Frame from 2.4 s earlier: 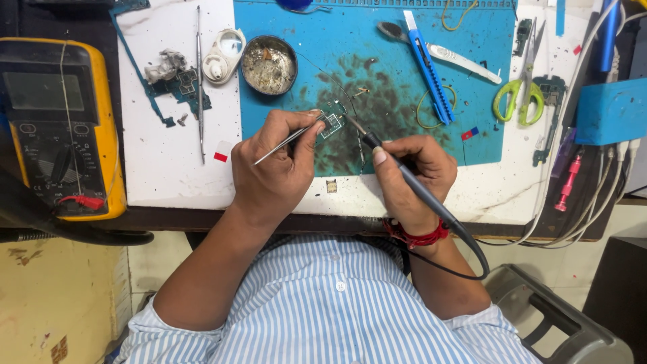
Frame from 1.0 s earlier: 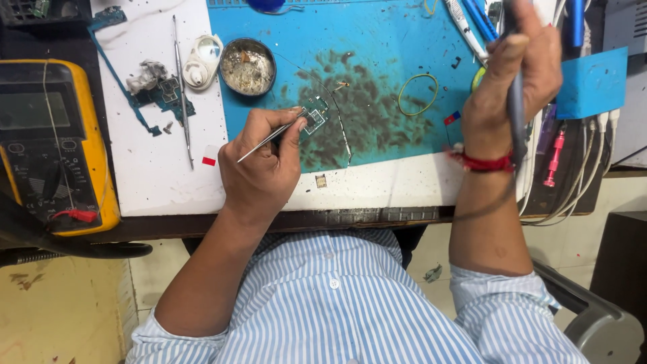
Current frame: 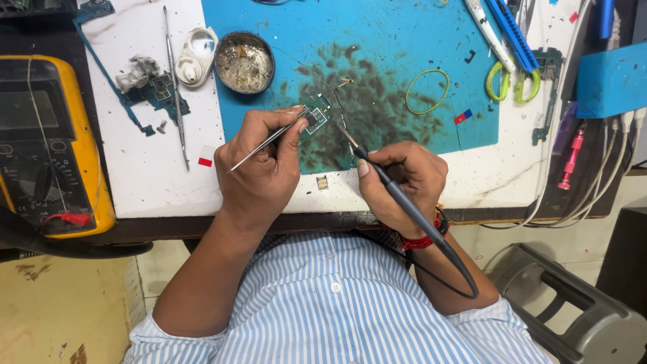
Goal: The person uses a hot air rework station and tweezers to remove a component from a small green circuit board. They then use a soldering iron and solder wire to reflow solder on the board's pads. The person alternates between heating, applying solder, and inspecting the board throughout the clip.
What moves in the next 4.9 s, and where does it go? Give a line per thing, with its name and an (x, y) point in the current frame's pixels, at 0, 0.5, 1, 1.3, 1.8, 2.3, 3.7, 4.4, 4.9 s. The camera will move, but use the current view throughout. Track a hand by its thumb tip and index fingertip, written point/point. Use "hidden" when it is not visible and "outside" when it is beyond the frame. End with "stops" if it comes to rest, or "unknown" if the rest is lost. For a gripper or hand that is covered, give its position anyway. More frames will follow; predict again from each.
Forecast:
grey soldering iron: (396, 194) (417, 216) (393, 194) (390, 192) (391, 192) (389, 187) (384, 178) (382, 174) (381, 173)
left hand: (301, 121)/(287, 122) (309, 130)/(296, 133) stops
right hand: (365, 162)/(375, 158) (378, 177)/(391, 178) (357, 158)/(368, 153) (353, 158)/(364, 153) (354, 159)/(365, 154) (354, 155)/(367, 148) (352, 149)/(362, 135) (346, 147)/(356, 132) (345, 148)/(357, 130)

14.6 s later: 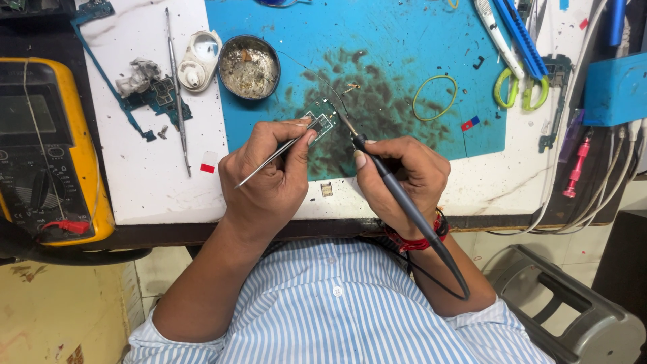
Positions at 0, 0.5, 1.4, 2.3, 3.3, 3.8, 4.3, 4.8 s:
grey soldering iron: (393, 186) (394, 187) (385, 183) (395, 174) (400, 185) (413, 181) stops
metal tweezers: (274, 156) (274, 156) (273, 156) (274, 155) (270, 183) (258, 149) (294, 96) (260, 94)
tiny silver connector: (350, 89) (350, 89) (350, 89) (350, 89) (350, 89) (350, 89) (350, 88) (333, 88)
left hand: (309, 132)/(297, 133) (309, 132)/(297, 133) (309, 134)/(297, 134) (310, 132)/(295, 132) (312, 176)/(296, 163) (313, 138)/(299, 126) (337, 94)/(328, 90) (314, 87)/(309, 88)
right hand: (362, 152)/(370, 144) (363, 153)/(371, 145) (354, 157)/(363, 139) (362, 150)/(376, 129) (372, 143)/(376, 124) (387, 143)/(398, 120) (375, 147)/(394, 121) (382, 147)/(396, 118)

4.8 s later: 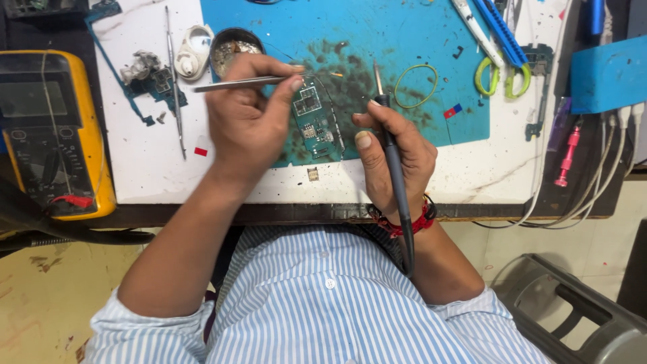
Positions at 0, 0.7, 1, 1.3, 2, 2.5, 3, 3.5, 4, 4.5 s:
grey soldering iron: (393, 162) (381, 160) (373, 156) (366, 153) stops
metal tweezers: (246, 83) (223, 71) (240, 90) (242, 97) (238, 97) (238, 98) (238, 95) (241, 106) (270, 158) (275, 164)
tiny silver connector: (316, 79) (293, 79) (292, 81) (294, 81) (293, 81) (293, 81) (293, 82) (292, 80) (296, 79) (298, 81)
left hand: (296, 76)/(292, 77) (271, 76)/(263, 75) (280, 81)/(269, 76) (279, 87)/(271, 82) (282, 88)/(272, 83) (280, 89)/(272, 83) (281, 88)/(271, 84) (278, 87)/(270, 86) (282, 104)/(283, 106) (292, 110)/(289, 110)
right hand: (362, 133)/(373, 105) (355, 134)/(361, 117) (346, 136)/(355, 119) (341, 137)/(348, 119) (338, 136)/(345, 118) stops

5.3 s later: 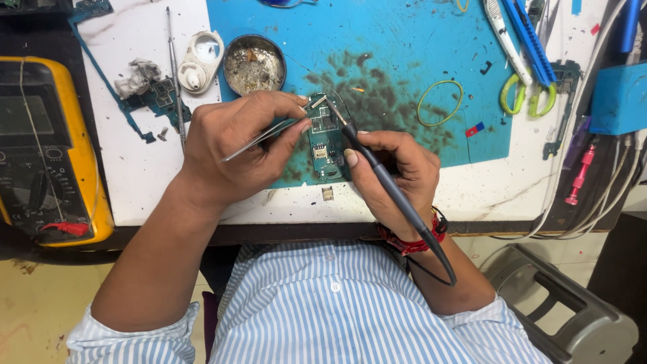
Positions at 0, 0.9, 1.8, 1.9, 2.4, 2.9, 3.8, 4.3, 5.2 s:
grey soldering iron: (382, 176) (380, 177) (381, 178) (381, 178) (381, 178) (382, 177) (379, 176) (385, 179) (253, 168)
metal tweezers: (261, 139) (254, 131) (252, 129) (252, 129) (255, 130) (255, 131) (254, 129) (237, 124) (97, 355)
left hand: (307, 121)/(298, 112) (301, 112)/(293, 108) (301, 113)/(292, 107) (302, 114)/(292, 106) (304, 116)/(293, 108) (305, 116)/(293, 109) (304, 113)/(293, 108) (295, 109)/(282, 103) (148, 332)/(136, 282)
right hand: (353, 155)/(362, 136) (350, 155)/(360, 138) (351, 154)/(361, 137) (351, 155)/(361, 138) (351, 155)/(362, 137) (351, 156)/(362, 137) (350, 155)/(360, 138) (356, 156)/(367, 139) (202, 139)/(207, 125)

